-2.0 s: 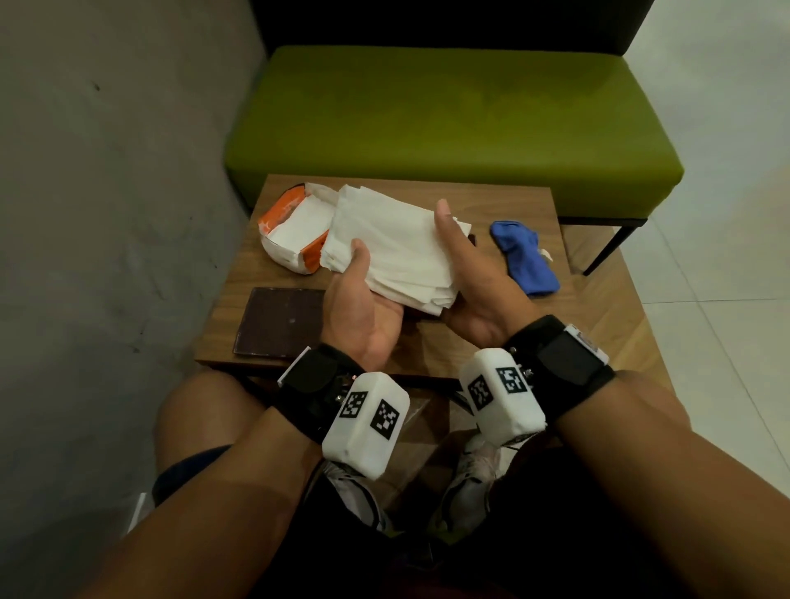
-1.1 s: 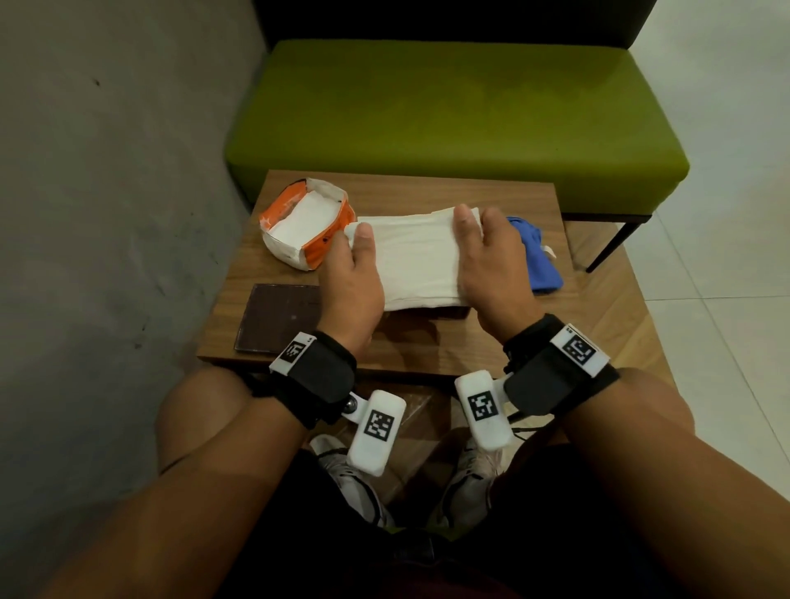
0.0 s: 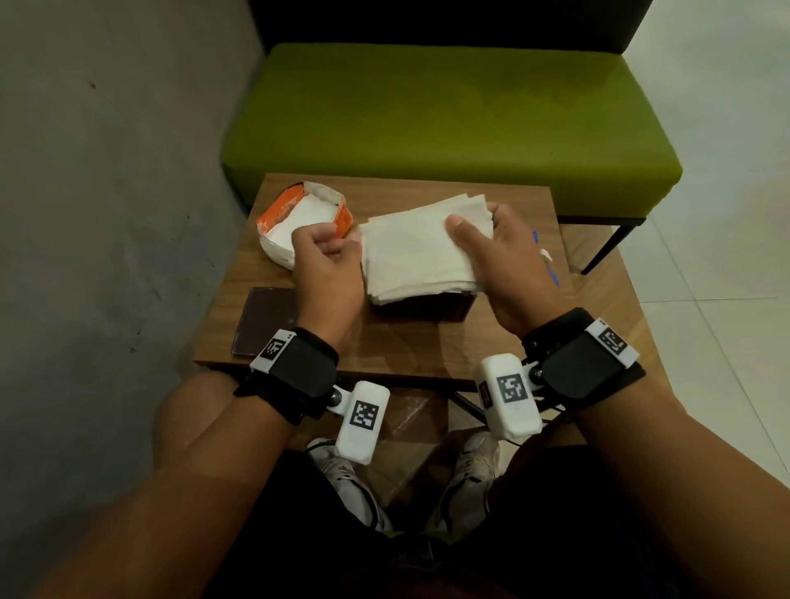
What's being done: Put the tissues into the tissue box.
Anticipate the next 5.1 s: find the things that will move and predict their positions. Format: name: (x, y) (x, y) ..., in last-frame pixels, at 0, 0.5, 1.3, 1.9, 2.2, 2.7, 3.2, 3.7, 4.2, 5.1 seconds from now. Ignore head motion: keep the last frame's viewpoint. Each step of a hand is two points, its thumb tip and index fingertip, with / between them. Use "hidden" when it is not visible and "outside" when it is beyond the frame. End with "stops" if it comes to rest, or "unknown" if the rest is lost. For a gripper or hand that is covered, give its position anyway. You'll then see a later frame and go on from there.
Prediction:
stack of white tissues: (422, 249) (385, 253) (413, 256) (413, 269) (418, 277) (426, 273) (417, 252) (425, 264) (422, 258) (424, 247)
left hand: (350, 231)/(340, 228) (380, 223)/(398, 224) (357, 213)/(389, 229) (396, 232)/(406, 233) (396, 218)/(391, 227) (382, 223)/(389, 246) (377, 235)/(377, 234) (392, 226)/(384, 233) (382, 230)/(363, 226) (392, 224)/(368, 215)
right hand: (451, 222)/(460, 218) (420, 206)/(409, 198) (447, 235)/(442, 224) (451, 205)/(445, 215) (447, 216)/(436, 219) (438, 255)/(447, 233) (443, 242)/(450, 233) (469, 234)/(458, 231) (474, 224)/(464, 219) (462, 235)/(460, 227)

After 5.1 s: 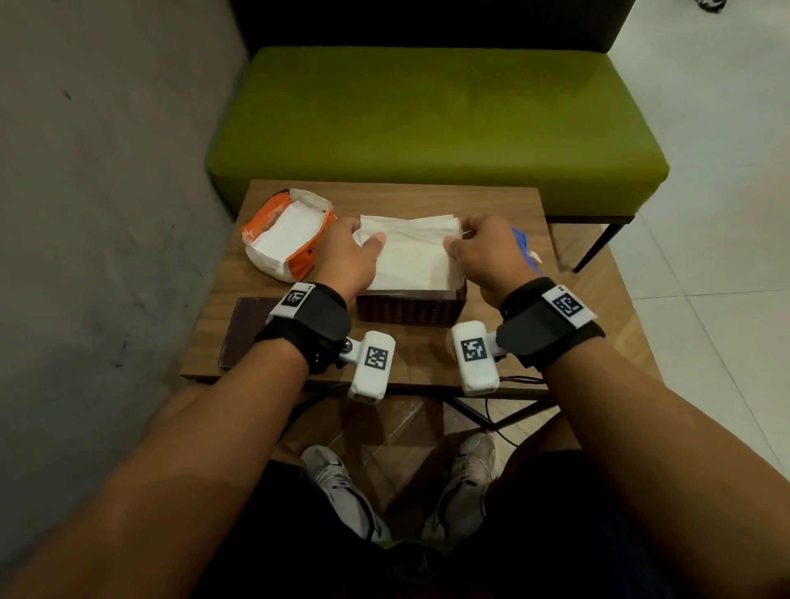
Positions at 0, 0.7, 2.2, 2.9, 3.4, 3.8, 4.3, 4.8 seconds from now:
stack of white tissues: (411, 254) (407, 264) (416, 270) (416, 275) (416, 275) (393, 278) stops
brown woven tissue box: (411, 305) (405, 290) (420, 297) (419, 299) (420, 301) (396, 296) stops
left hand: (379, 230)/(355, 222) (389, 255)/(373, 232) (400, 287)/(387, 277) (389, 293)/(381, 261) (390, 291)/(384, 260) (289, 207)/(298, 211) (289, 244)/(276, 219) (296, 245)/(273, 229)
right hand: (450, 240)/(448, 232) (451, 264)/(448, 256) (450, 278)/(434, 258) (443, 287)/(452, 257) (451, 267)/(457, 255) (388, 188)/(380, 189) (299, 242)/(285, 214) (296, 228)/(297, 217)

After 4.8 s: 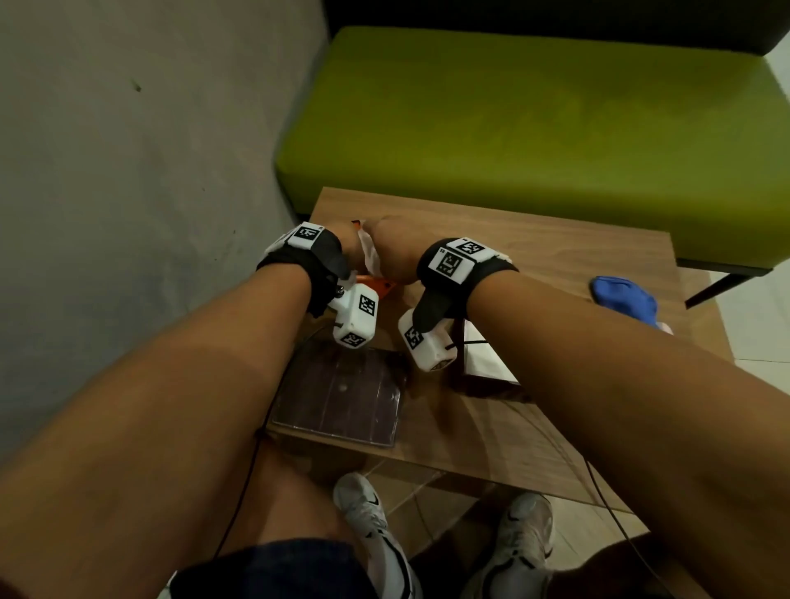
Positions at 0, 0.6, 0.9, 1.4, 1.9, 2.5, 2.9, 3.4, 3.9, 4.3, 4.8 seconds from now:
stack of white tissues: hidden (374, 237) (361, 227) (390, 208) (536, 338) (518, 332) (514, 333) (511, 341) (505, 317) (519, 354) (517, 365)
orange and clear plastic tissue wrapper: (370, 269) (377, 285) (381, 289) (404, 312) stops
left hand: (365, 271)/(339, 245) (377, 262)/(362, 251) (364, 244)/(338, 232) (375, 202)/(371, 191) (488, 301)/(505, 297) (483, 316)/(505, 304) (485, 319)/(505, 303) (484, 323)/(497, 303) (483, 331)/(516, 316) (474, 320)/(492, 305) (489, 313)/(485, 296)
right hand: (372, 259)/(372, 244) (404, 229)/(393, 232) (408, 223)/(396, 204) (458, 143)/(409, 190) (585, 303)/(549, 308) (543, 376)/(567, 366) (558, 362)/(573, 367) (565, 334)/(574, 350) (502, 367)/(522, 375) (598, 321)/(594, 321) (582, 323)/(547, 321)

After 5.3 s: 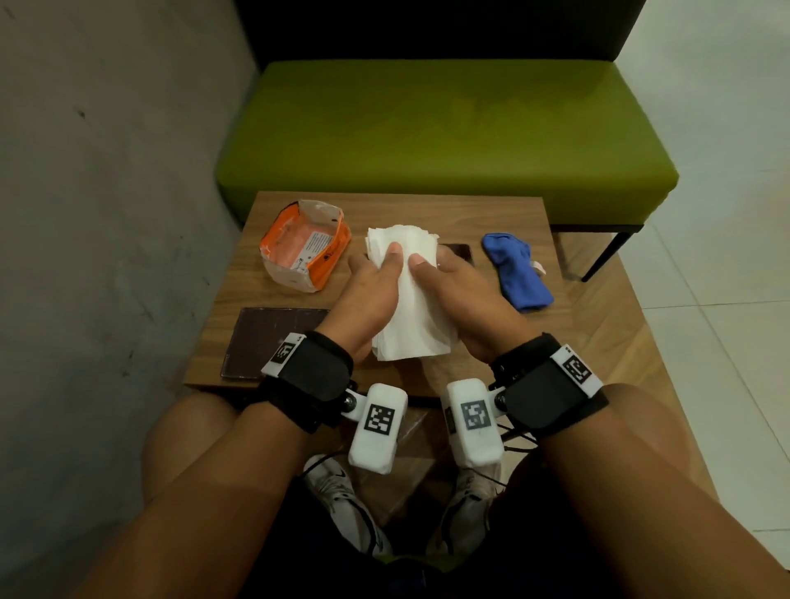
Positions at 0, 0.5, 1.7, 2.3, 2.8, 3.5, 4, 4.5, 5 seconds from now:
stack of white tissues: (407, 293) (408, 250) (416, 241) (396, 262) (404, 261) (379, 247) (392, 249) (398, 258) (405, 265)
left hand: (390, 239)/(369, 245) (390, 260)/(389, 255) (361, 224)/(380, 241) (365, 218)/(382, 225) (379, 222)/(393, 227) (343, 202)/(393, 240) (365, 238)/(375, 230) (359, 223)/(372, 234) (359, 216)/(374, 235)
right hand: (415, 249)/(410, 249) (432, 253)/(439, 224) (431, 255)/(438, 236) (421, 209)/(403, 245) (445, 199)/(400, 234) (407, 267)/(395, 236) (449, 224)/(441, 236) (428, 204)/(431, 218) (435, 223)/(429, 241)

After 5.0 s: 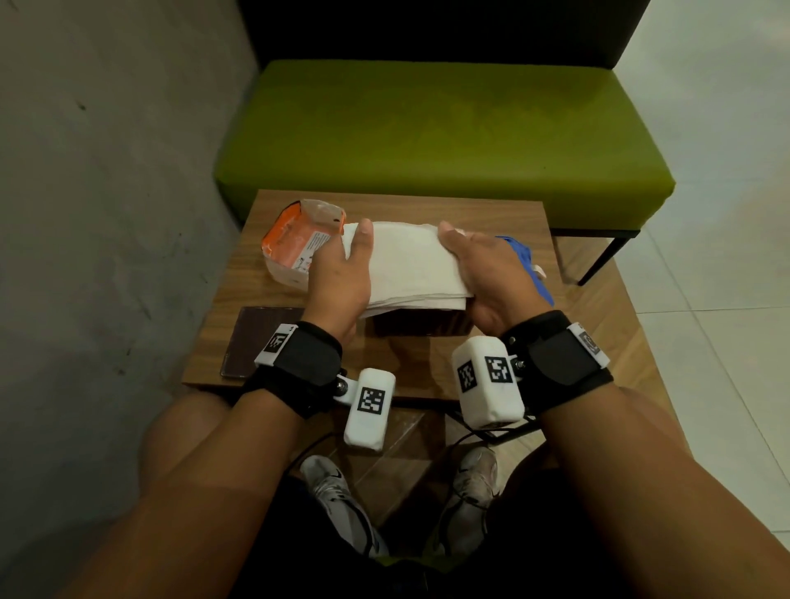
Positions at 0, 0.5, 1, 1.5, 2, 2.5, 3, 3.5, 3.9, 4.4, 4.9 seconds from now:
stack of white tissues: (410, 266) (416, 257) (427, 264) (422, 275) (423, 273) (422, 277) (425, 278) (425, 278) (421, 280) (424, 280) (414, 287)
brown woven tissue box: (420, 321) (420, 321) (420, 321) (420, 321) (429, 308) (430, 310) (428, 307) stops
left hand: (365, 217)/(380, 235) (377, 221)/(387, 235) (394, 242)/(377, 242) (397, 264)/(380, 247) (409, 299)/(402, 258) (399, 302)/(387, 261) (401, 294)/(397, 256) (395, 293)/(389, 257) (398, 295)/(386, 271) (397, 292)/(388, 264) (372, 253)/(369, 250)
right hand: (441, 225)/(434, 242) (446, 217)/(451, 225) (457, 249)/(469, 242) (457, 264)/(461, 257) (444, 288)/(446, 253) (445, 300)/(450, 256) (452, 294)/(449, 265) (451, 295)/(458, 274) (451, 281)/(466, 272) (450, 290)/(455, 271) (444, 247)/(442, 241)

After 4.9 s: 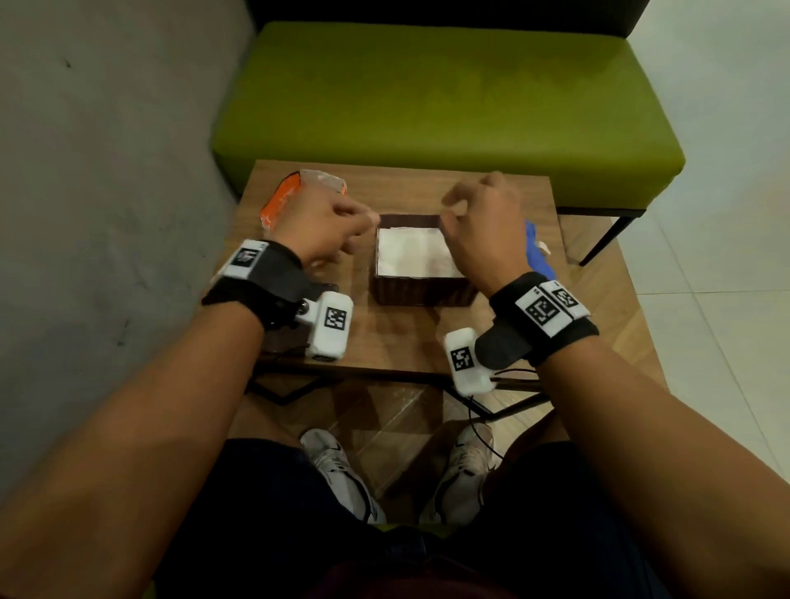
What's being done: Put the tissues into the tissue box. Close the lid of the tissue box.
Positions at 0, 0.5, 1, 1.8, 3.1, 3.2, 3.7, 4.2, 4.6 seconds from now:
stack of white tissues: (416, 252) (416, 252) (416, 252) hidden hidden (419, 210) (414, 234) (413, 234) (395, 234)
brown woven tissue box: (422, 278) (422, 278) (422, 278) (422, 278) (423, 229) (419, 238) (415, 247) stops
flat brown tissue box lid: (281, 340) (283, 320) (294, 289) (437, 234) hidden hidden hidden hidden hidden
left hand: (375, 224)/(372, 222) (259, 292)/(246, 292) (261, 286)/(249, 284) (394, 229)/(379, 216) (387, 251)/(361, 229) (381, 276)/(361, 232) (398, 283)/(361, 194) (394, 286)/(375, 204) (391, 285)/(377, 207)
right hand: (448, 219)/(447, 213) (324, 303)/(338, 301) (347, 282)/(357, 286) (482, 235)/(492, 238) (451, 255)/(478, 225) (453, 272)/(474, 220) (443, 278)/(463, 235) (452, 214)/(466, 193) (407, 232)/(399, 233)

